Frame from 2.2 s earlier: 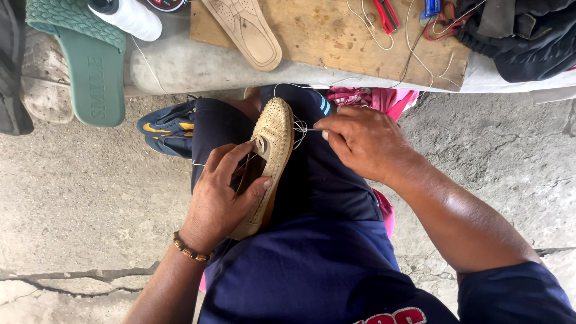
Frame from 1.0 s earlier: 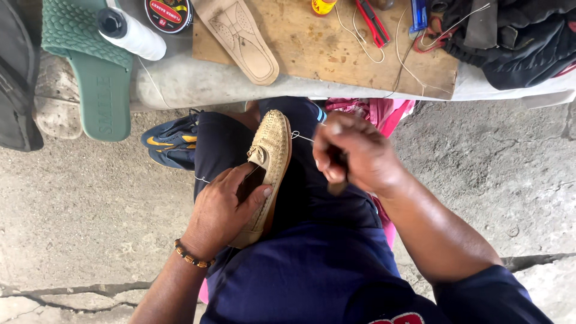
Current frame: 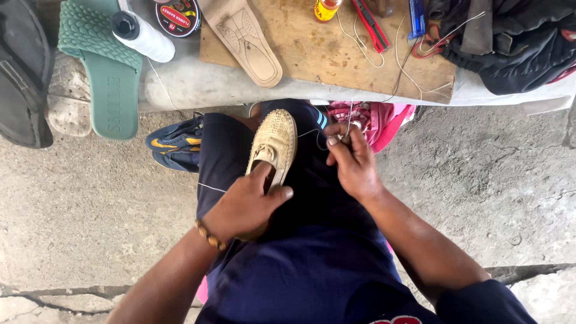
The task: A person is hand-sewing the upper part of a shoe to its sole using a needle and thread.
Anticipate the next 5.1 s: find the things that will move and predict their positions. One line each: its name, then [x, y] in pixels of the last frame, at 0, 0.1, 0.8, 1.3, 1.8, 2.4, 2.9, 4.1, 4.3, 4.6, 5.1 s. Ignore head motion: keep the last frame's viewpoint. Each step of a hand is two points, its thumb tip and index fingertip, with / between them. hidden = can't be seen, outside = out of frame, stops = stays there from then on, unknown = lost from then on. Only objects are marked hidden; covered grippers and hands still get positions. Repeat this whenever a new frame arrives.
beige loafer shoe: [268, 169] [266, 166] [261, 201] [263, 200] [264, 199] [268, 200] [266, 197] [252, 199] [253, 198] [256, 200] [251, 201]
stitching awl: [347, 131] [344, 127] [334, 153] [321, 179] [322, 178] [322, 175] [305, 169] [307, 163] [300, 163] [294, 166] hidden
white sewing thread: [311, 133] [309, 128] [312, 142] [312, 142] [312, 142] [312, 142] [312, 142] [299, 143] [302, 138] [306, 138] [234, 185]
left hand: [287, 191]/[270, 185] [280, 186]/[269, 176] [276, 191]/[279, 183] [277, 188]/[280, 179] [277, 190]/[280, 180] [285, 191]/[289, 181] [288, 190]/[290, 182] [213, 214]/[224, 203] [247, 183]/[253, 179] [260, 183]/[271, 178] [224, 197]/[228, 185]
right hand: [329, 138]/[326, 128] [329, 138]/[326, 127] [334, 165]/[320, 151] [330, 189]/[312, 169] [339, 188]/[317, 170] [342, 183]/[317, 173] [320, 175]/[300, 170] [315, 166]/[298, 159] [301, 167]/[297, 165] [293, 168]/[307, 174] [294, 168]/[309, 174]

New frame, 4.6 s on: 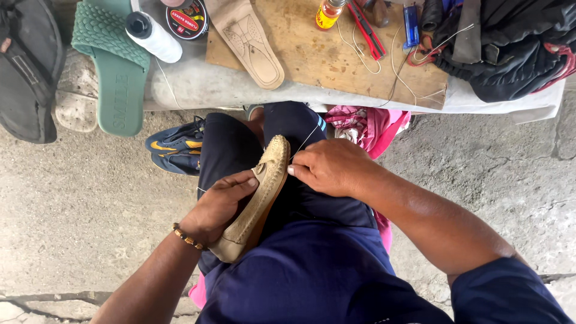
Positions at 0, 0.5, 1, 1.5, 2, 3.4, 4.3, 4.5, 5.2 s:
beige loafer shoe: [256, 198] [250, 199] [254, 195] [250, 196] [254, 193] [254, 185] [259, 176] [264, 169] [265, 172]
stitching awl: [293, 166] hidden hidden hidden hidden [340, 151] [295, 133] [299, 132] [303, 137]
white sewing thread: [306, 139] [235, 182] [242, 189] [229, 181] [308, 139] [300, 139] [292, 135] [294, 131] [296, 134]
left hand: [260, 181]/[271, 178] [224, 194]/[228, 183] [226, 214]/[234, 206] [205, 197]/[207, 189] [249, 196]/[261, 192] [252, 177]/[259, 155] [232, 174]/[222, 148] [272, 177]/[256, 140] [271, 187]/[258, 183]
right hand: [293, 167]/[306, 174] [294, 167]/[308, 174] [294, 169]/[312, 173] [295, 169]/[311, 174] [294, 168]/[305, 176] [325, 123]/[327, 145] [293, 140]/[294, 135] [306, 136]/[300, 131] [305, 140]/[296, 136]

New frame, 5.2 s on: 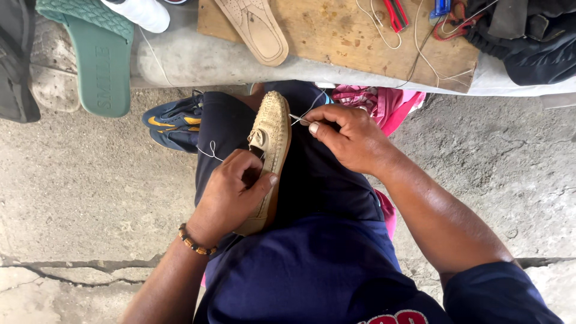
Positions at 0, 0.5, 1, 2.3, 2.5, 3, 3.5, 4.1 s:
beige loafer shoe: [266, 160] [263, 184] [267, 184] [272, 172] [271, 172] [272, 172] [271, 171] [262, 171]
stitching awl: [309, 122] [313, 142] [318, 150] [323, 146] [322, 146] [327, 152] [329, 153] [446, 128]
white sewing thread: [301, 119] [302, 137] [305, 144] [309, 141] [309, 141] [310, 146] [312, 146] [321, 150]
left hand: [273, 177]/[259, 171] [255, 189]/[244, 190] [261, 190]/[252, 192] [265, 184]/[256, 186] [265, 185]/[257, 186] [265, 185]/[257, 185] [266, 185]/[257, 186] [263, 173]/[248, 178]
right hand: [311, 126]/[301, 121] [315, 146]/[307, 141] [317, 150]/[308, 145] [322, 146]/[313, 140] [324, 146]/[315, 141] [334, 153]/[323, 148] [333, 152]/[322, 148] [453, 103]/[421, 100]

